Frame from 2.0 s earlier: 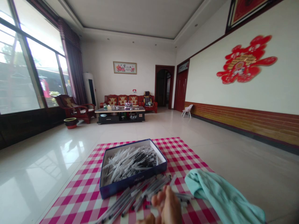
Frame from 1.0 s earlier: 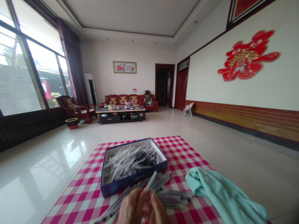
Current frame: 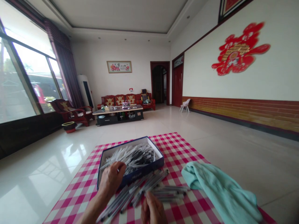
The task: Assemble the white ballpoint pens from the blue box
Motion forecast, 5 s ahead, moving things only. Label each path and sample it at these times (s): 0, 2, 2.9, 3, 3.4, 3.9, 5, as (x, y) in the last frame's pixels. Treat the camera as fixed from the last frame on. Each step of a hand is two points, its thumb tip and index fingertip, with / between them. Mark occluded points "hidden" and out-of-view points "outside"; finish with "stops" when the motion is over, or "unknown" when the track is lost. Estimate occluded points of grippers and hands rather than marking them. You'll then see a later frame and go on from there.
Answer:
left hand: (124, 165)/(125, 168) (136, 188)/(137, 188) unknown
right hand: (148, 190)/(144, 210) (152, 189)/(148, 187) (147, 190)/(144, 197) (147, 190)/(144, 195) (148, 189)/(145, 195) (149, 188)/(146, 191) (149, 189)/(147, 191)

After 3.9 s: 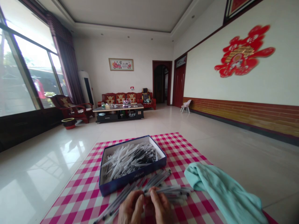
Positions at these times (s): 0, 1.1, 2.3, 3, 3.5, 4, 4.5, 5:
white ballpoint pen: (163, 190) (163, 190) (163, 190) (162, 190) (163, 190) (161, 191) (159, 191) (150, 190)
left hand: (143, 194)/(144, 198) (142, 193)/(143, 200) (140, 192)/(141, 203) (128, 168)/(130, 165) (144, 196)/(145, 200) (118, 193)/(117, 197) (114, 164)/(113, 166) (140, 172)/(141, 168)

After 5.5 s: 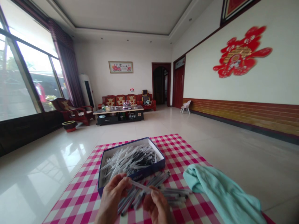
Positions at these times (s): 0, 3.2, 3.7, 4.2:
white ballpoint pen: (142, 187) (153, 188) (132, 168) hidden
right hand: (152, 190)/(147, 191) (154, 188)/(145, 193) (150, 189)/(142, 192) (149, 189)/(141, 194)

